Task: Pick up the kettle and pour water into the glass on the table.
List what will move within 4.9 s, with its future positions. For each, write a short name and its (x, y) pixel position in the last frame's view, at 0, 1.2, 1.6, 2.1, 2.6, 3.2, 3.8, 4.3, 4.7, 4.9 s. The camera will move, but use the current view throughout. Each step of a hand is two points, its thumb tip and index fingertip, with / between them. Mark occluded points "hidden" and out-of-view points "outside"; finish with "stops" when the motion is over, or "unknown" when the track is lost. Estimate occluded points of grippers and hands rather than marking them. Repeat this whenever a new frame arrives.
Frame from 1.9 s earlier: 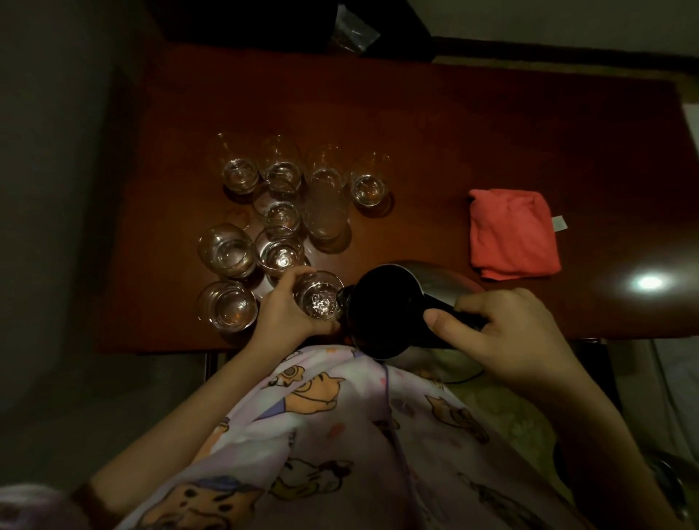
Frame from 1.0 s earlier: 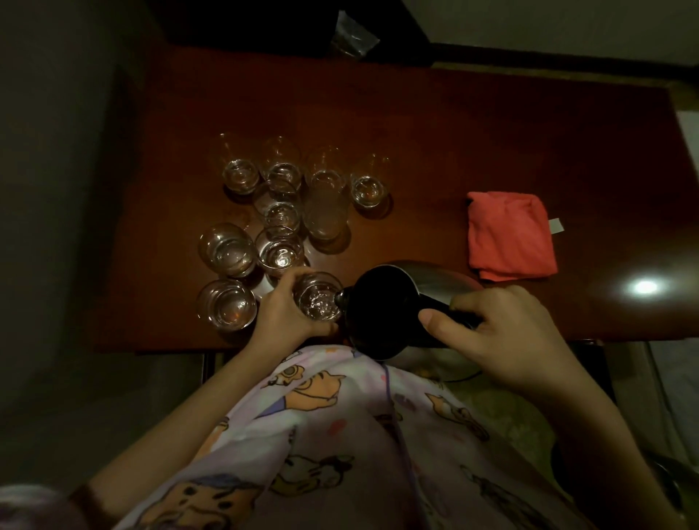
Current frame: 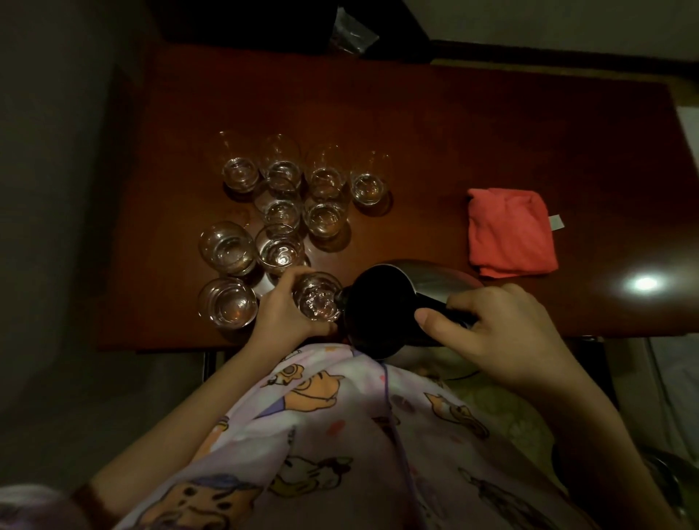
steel kettle with black lid: (401, 309) (385, 265) (369, 249) (355, 245) (348, 246) (341, 251) (338, 247) (343, 251) (359, 273) (373, 295)
clear drinking glass: (318, 297) (289, 234) (232, 177) (210, 173) (233, 198) (228, 201) (230, 207) stops
clear drinking glass: (237, 166) (237, 166) (237, 166) (237, 166) (237, 166) (237, 166) (236, 159) (210, 149) (256, 222) (277, 262)
left hand: (338, 329)/(315, 273) (314, 271)/(284, 206) (267, 209)/(223, 147) (235, 194)/(192, 146) (254, 214)/(217, 175) (252, 192)/(205, 164) (258, 172)/(217, 140) (243, 165)/(185, 116) (284, 246)/(242, 187) (304, 293)/(269, 231)
right hand: (418, 313)/(470, 343) (438, 266)/(446, 312) (418, 245)/(429, 291) (399, 243)/(416, 288) (385, 244)/(410, 293) (377, 250)/(404, 299) (373, 247)/(393, 294) (377, 251)/(400, 296) (400, 270)/(425, 314) (415, 298)/(445, 336)

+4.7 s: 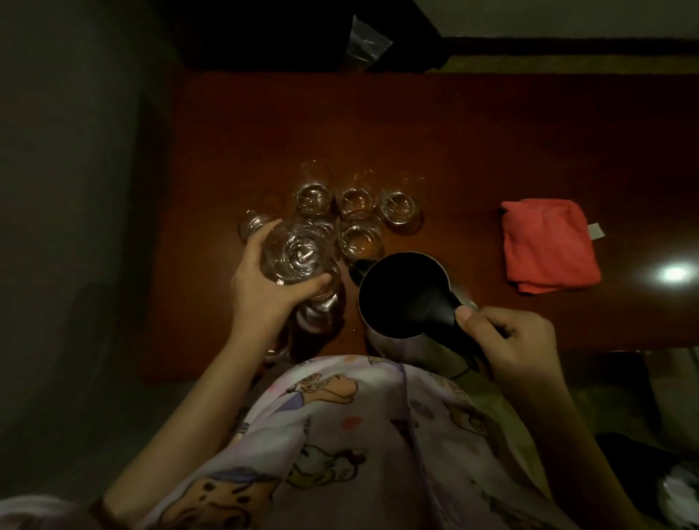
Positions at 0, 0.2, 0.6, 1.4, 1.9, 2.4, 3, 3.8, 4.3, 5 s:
steel kettle with black lid: (412, 308) (427, 330) (462, 373) (478, 388) (479, 384) (474, 379) (469, 379) (467, 373) (463, 368) (462, 362)
clear drinking glass: (297, 252) (320, 293) (351, 341) (367, 340) (365, 333) (363, 331) (362, 334) (362, 331) (359, 326) (357, 322)
left hand: (328, 278)/(285, 221) (351, 324)/(312, 264) (381, 374)/(344, 312) (393, 370)/(361, 315) (390, 366)/(359, 309) (385, 364)/(358, 307) (385, 366)/(356, 309) (390, 364)/(357, 306) (381, 358)/(352, 303) (383, 354)/(352, 298)
right hand: (458, 308)/(483, 349) (476, 337)/(504, 371) (516, 383)/(536, 417) (514, 400)/(546, 424) (503, 393)/(556, 431) (497, 386)/(560, 426) (482, 381)/(538, 423) (482, 376)/(532, 414) (476, 367)/(530, 406) (474, 366)/(523, 399)

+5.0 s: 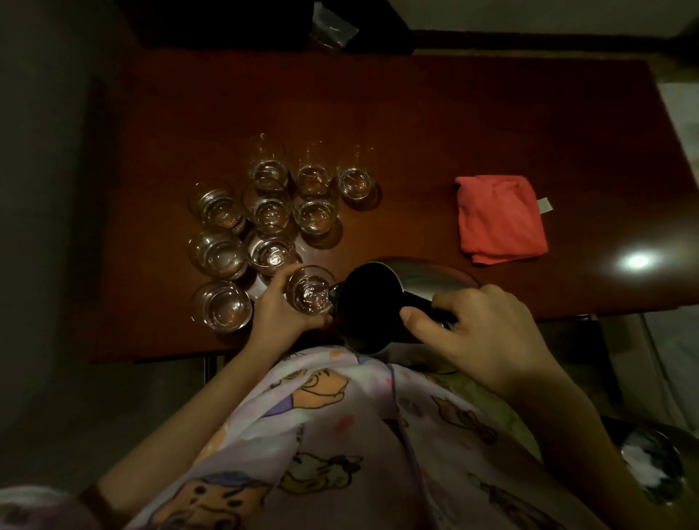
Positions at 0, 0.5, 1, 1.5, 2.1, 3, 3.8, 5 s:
steel kettle with black lid: (393, 308) (393, 313) (393, 320) (392, 318) (391, 314) (390, 315) (405, 310) (350, 232)
clear drinking glass: (310, 291) (310, 293) (310, 297) (309, 296) (308, 294) (309, 294) (315, 290) (256, 182)
left hand: (335, 321)/(306, 268) (335, 323)/(306, 270) (336, 327)/(305, 272) (334, 324)/(305, 272) (334, 321)/(304, 269) (333, 324)/(306, 272) (340, 322)/(308, 265) (282, 217)/(249, 153)
right hand: (402, 309)/(450, 340) (402, 311)/(450, 343) (401, 321)/(453, 352) (398, 321)/(451, 349) (394, 317)/(448, 345) (394, 319)/(445, 345) (447, 304)/(477, 344) (404, 219)/(429, 271)

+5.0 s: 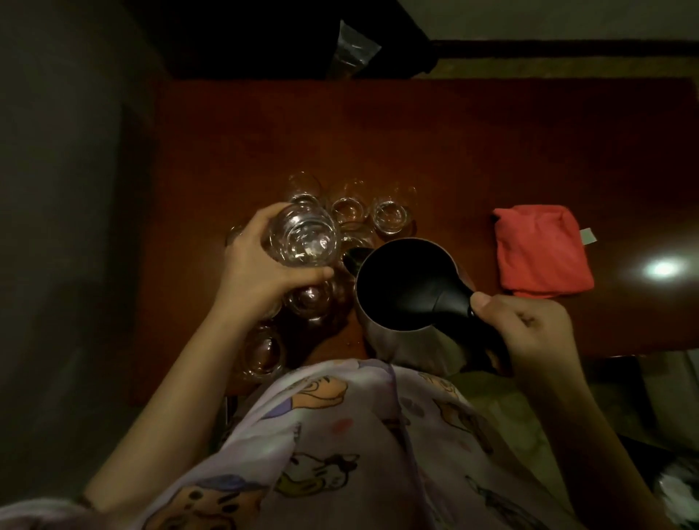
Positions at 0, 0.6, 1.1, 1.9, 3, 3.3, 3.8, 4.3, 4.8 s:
steel kettle with black lid: (411, 299) (353, 275) (349, 268) (352, 271) (405, 326) (418, 343) (433, 364) (448, 374) (449, 379)
clear drinking glass: (304, 235) (248, 187) (246, 187) (251, 199) (255, 204) stops
clear drinking glass: (310, 297) (310, 297) (310, 297) (310, 297) (307, 291) (313, 296) (341, 326) (350, 333) (354, 336)
left hand: (333, 275)/(297, 206) (280, 213)/(236, 158) (272, 208)/(233, 164) (275, 218)/(236, 179) (328, 313)/(292, 261) (327, 320)/(304, 266) (363, 353)/(340, 297) (367, 363)/(350, 309) (370, 367)/(353, 312)
right hand: (476, 295)/(497, 343) (404, 266)/(422, 314) (395, 260)/(422, 308) (395, 263)/(428, 309) (456, 325)/(471, 366) (470, 343)/(487, 381) (479, 366)/(507, 398) (482, 380)/(534, 413) (473, 384)/(517, 413)

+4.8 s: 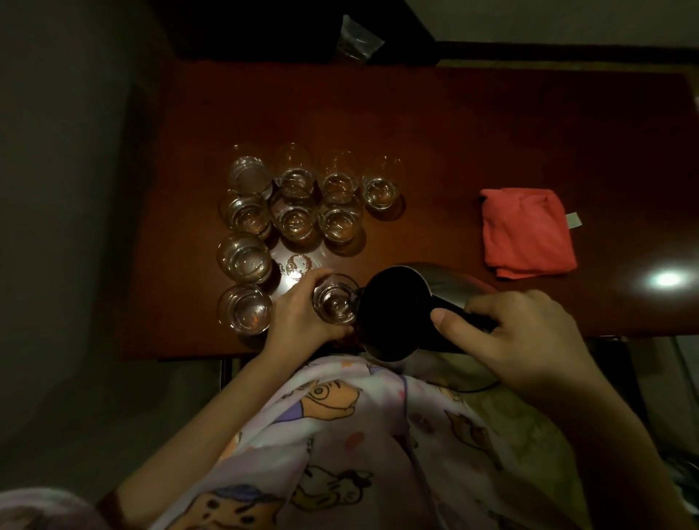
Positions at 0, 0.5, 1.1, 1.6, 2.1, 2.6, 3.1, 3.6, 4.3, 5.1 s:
steel kettle with black lid: (413, 317) (416, 312) (419, 311) (422, 310) (418, 307) stops
right hand: (432, 315)/(476, 351) (432, 312)/(476, 347) (433, 309)/(476, 341) (434, 306)/(481, 341) (428, 306)/(483, 340) (424, 304)/(472, 336) (430, 304)/(475, 334) (429, 300)/(483, 333) (426, 299)/(474, 331) (421, 298)/(470, 329)

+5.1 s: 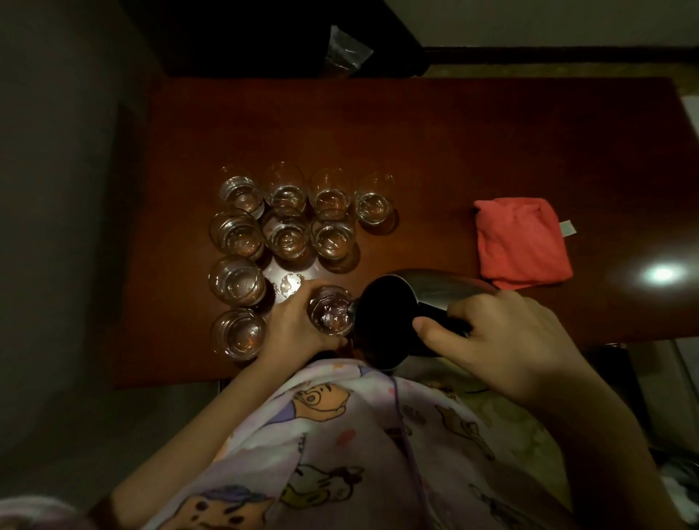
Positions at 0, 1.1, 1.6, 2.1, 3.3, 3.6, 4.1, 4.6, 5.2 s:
steel kettle with black lid: (407, 322) (407, 320) (400, 306) (391, 290) (383, 286) (387, 285) (403, 305) (408, 322) (404, 336)
clear drinking glass: (332, 310) (328, 309) (301, 286) (298, 277) stops
clear drinking glass: (287, 235) (287, 235) (287, 235) (287, 235) (287, 235) (289, 230) (286, 218) (311, 265) (323, 331)
left hand: (347, 343)/(333, 285) (344, 341)/(328, 285) (321, 307)/(291, 261) (318, 298)/(286, 251) (308, 240)/(267, 201) (310, 241)/(267, 199) (311, 235)/(272, 189) (338, 292)/(305, 228) (344, 359)/(320, 303)
right hand: (411, 319)/(461, 347) (420, 315)/(471, 345) (426, 298)/(467, 336) (424, 281)/(457, 318) (426, 278)/(452, 320) (431, 276)/(467, 319) (446, 289)/(480, 342) (455, 302)/(477, 358) (450, 328)/(482, 361)

